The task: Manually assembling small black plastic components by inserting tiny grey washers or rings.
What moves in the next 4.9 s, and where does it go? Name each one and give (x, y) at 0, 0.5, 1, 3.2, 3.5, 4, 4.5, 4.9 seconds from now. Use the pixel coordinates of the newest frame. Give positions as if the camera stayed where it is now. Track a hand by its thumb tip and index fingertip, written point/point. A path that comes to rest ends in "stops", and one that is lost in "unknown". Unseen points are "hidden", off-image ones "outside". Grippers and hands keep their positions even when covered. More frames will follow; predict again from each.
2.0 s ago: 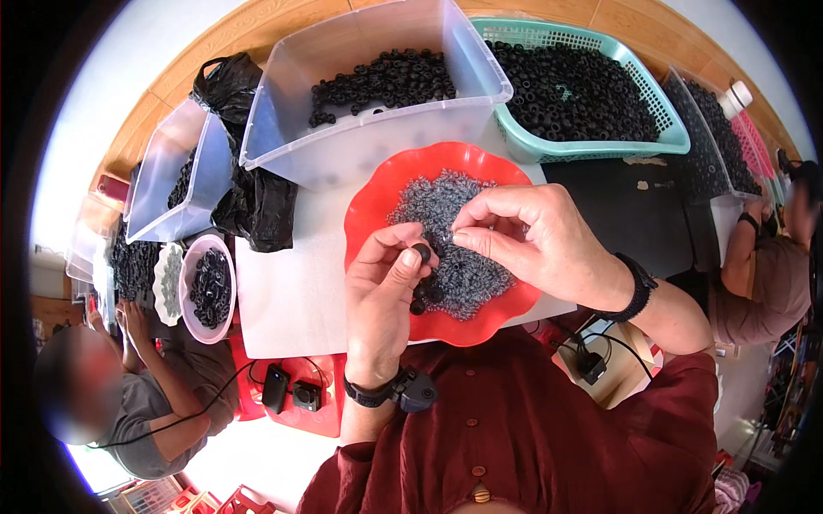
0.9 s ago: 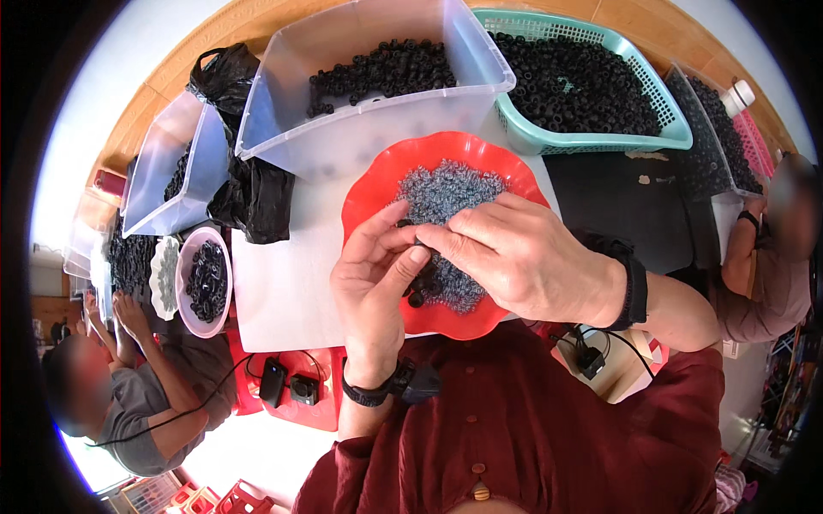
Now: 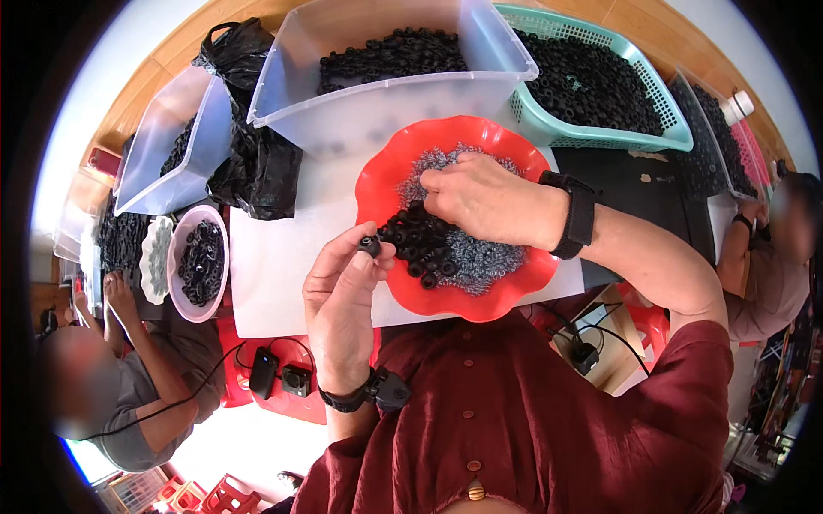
small black plastic ring housing: (369, 245) (402, 243) (462, 224) (457, 224) (461, 219) (449, 221) (454, 227) (457, 227)
small black plastic cap: hidden (431, 190) (463, 214) hidden (469, 209) (472, 202) (469, 218) (469, 219)
left hand: (357, 253)/(366, 226) (385, 234)/(399, 208) (449, 217)/(462, 205) (456, 227)/(460, 209) (457, 228)/(461, 210) (453, 230)/(448, 201) (455, 234)/(450, 215) (459, 232)/(454, 216)
right hand: (443, 214)/(457, 211) (446, 201)/(441, 189) (481, 215)/(456, 199) (496, 228)/(468, 203) (487, 216)/(479, 206) (487, 204)/(475, 198) (484, 221)/(480, 217) (478, 227)/(484, 218)

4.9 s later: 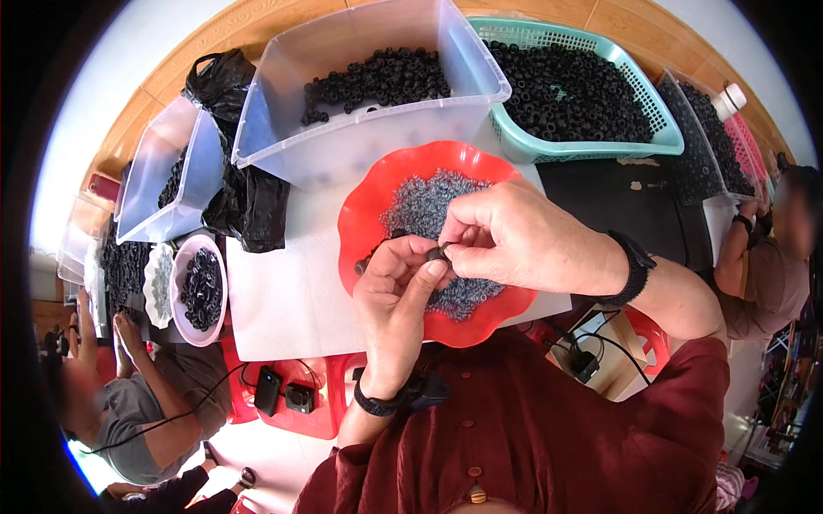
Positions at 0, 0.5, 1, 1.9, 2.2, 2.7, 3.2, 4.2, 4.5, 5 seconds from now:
small black plastic ring housing: (435, 256) (427, 244) (431, 249) (425, 239) (423, 235) hidden hidden hidden hidden hidden
small black plastic cap: (445, 249) hidden hidden hidden (428, 239) hidden hidden hidden hidden hidden
left hand: (437, 262)/(432, 245) (424, 249)/(423, 235) (431, 256)/(425, 238) (435, 248)/(438, 226) (427, 248)/(428, 221) (438, 256)/(435, 218) (440, 262)/(442, 229) (444, 258)/(435, 240) (442, 259)/(435, 242) (447, 269)/(448, 249)
right hand: (454, 257)/(460, 247) (448, 249)/(445, 237) (452, 246)/(451, 236) (459, 256)/(439, 223) (448, 246)/(447, 213) (439, 226)/(477, 273) (447, 230)/(483, 270) (451, 225)/(467, 273) (448, 229)/(459, 276) (454, 240)/(478, 286)

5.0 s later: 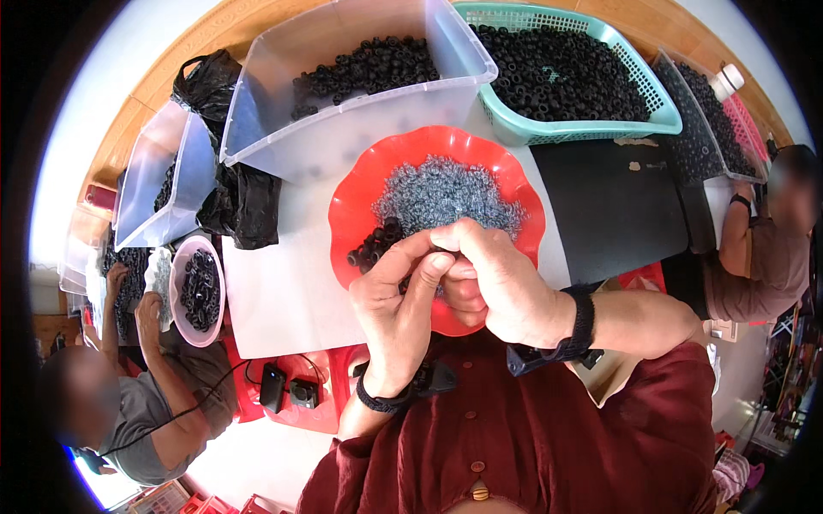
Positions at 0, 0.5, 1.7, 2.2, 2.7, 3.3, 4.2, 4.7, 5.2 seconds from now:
small black plastic ring housing: hidden (417, 232) hidden (431, 225) (435, 280) (435, 254) (448, 244) (456, 261) (454, 248)
small black plastic cap: hidden (426, 239) hidden (436, 218) hidden hidden (455, 244) (462, 260) (463, 250)
left hand: (439, 255)/(440, 234) (413, 246)/(418, 222) (447, 263)/(444, 247) (426, 231)/(435, 214) (430, 283)/(438, 268) (434, 261)/(436, 240) (441, 243)/(434, 255) (451, 258)/(446, 265) (449, 252)/(455, 230)
right hand: (444, 224)/(471, 271) (439, 207)/(485, 271) (449, 247)/(465, 257) (435, 184)/(472, 250) (439, 250)/(475, 299) (459, 226)/(490, 287) (468, 263)/(467, 225) (461, 280)/(480, 260) (472, 234)/(474, 284)

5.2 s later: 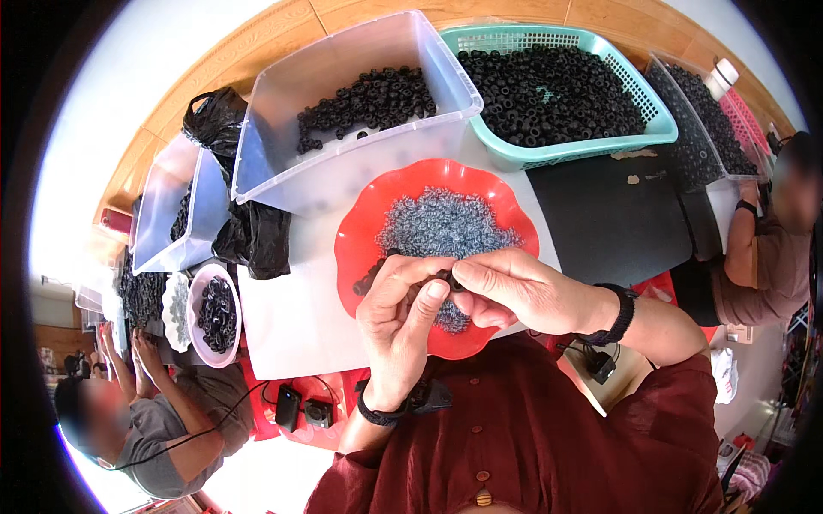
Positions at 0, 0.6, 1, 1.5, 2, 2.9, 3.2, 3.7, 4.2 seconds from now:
small black plastic ring housing: (445, 279) (435, 273) (434, 286) (432, 301) (429, 304) (414, 271) (420, 278) (420, 272) hidden
small black plastic cap: (454, 280) hidden hidden hidden hidden (423, 267) (429, 278) hidden hidden
left hand: (441, 283)/(446, 262) (445, 291)/(447, 258) (436, 289)/(437, 252) (441, 307)/(428, 286) (432, 309)/(420, 293) (412, 277)/(408, 263) (413, 281)/(416, 267) (414, 271)/(424, 263) (421, 274)/(448, 283)
right hand: (460, 266)/(466, 311) (452, 266)/(442, 302) (440, 268)/(440, 296) (437, 281)/(471, 315) (442, 286)/(469, 317) (433, 290)/(461, 286) (438, 291)/(450, 268) (443, 288)/(447, 266) (451, 297)/(456, 278)

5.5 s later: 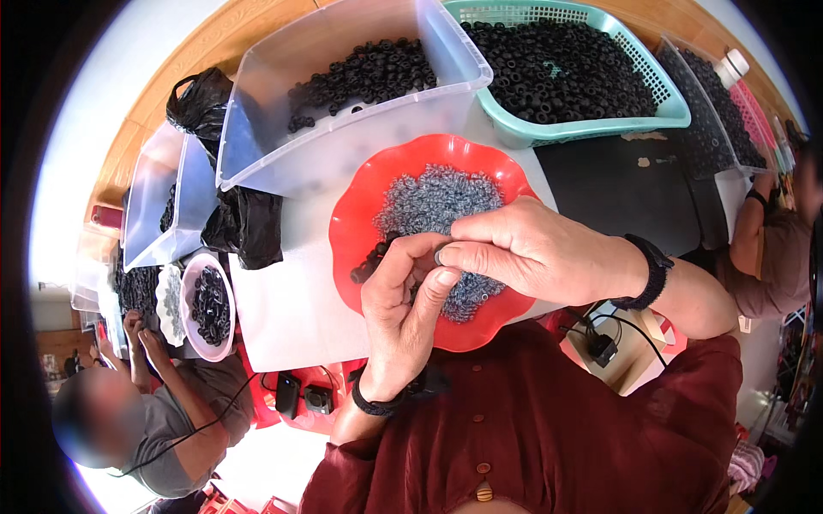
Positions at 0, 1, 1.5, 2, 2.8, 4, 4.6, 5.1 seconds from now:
small black plastic ring housing: (441, 257) (431, 254) (433, 257) (430, 253) (321, 283) (335, 287) (335, 289) (417, 271)
left hand: (445, 266)/(444, 239) (414, 254)/(430, 244) (429, 264)/(431, 249) (427, 262)/(426, 249) (309, 291)/(323, 280) (312, 289)/(335, 275) (313, 290)/(334, 275) (394, 269)/(413, 252)
right hand: (453, 260)/(472, 267) (467, 254)/(464, 237) (474, 265)/(466, 249) (464, 265)/(466, 254) (399, 236)/(404, 231) (443, 264)/(434, 258) (449, 308)/(447, 303) (433, 264)/(412, 250)

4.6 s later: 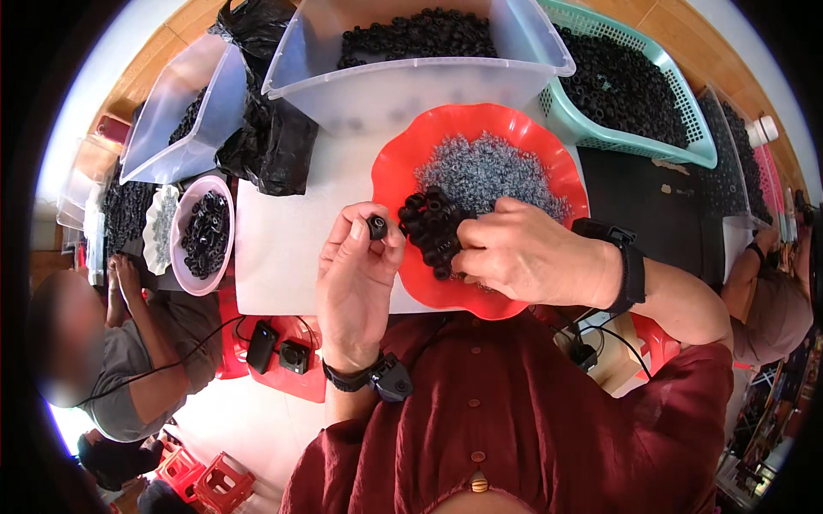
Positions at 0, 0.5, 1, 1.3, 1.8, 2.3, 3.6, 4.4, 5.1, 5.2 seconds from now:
small black plastic ring housing: (375, 227) (470, 226) (475, 211) (473, 211) (469, 211) (465, 213) (465, 216) (474, 212) (481, 205) (482, 205)
small black plastic cap: hidden (479, 215) (487, 204) (485, 202) (481, 197) (491, 201) (479, 207) (486, 207) stops
left hand: (351, 223)/(377, 212) (449, 218)/(468, 206) (459, 207)/(474, 195) (470, 214)/(484, 202) (471, 215)/(475, 193) (461, 220)/(458, 185) (460, 226)/(457, 204) (462, 221)/(464, 202) (470, 212)/(471, 195) (470, 212)/(474, 195)
right hand: (480, 275)/(478, 270) (495, 220)/(483, 199) (501, 215)/(486, 195) (513, 220)/(485, 200) (504, 211)/(487, 192) (502, 202)/(488, 192) (499, 211)/(484, 196) (502, 212)/(496, 202) (498, 229)/(490, 182) (498, 227)/(493, 181)

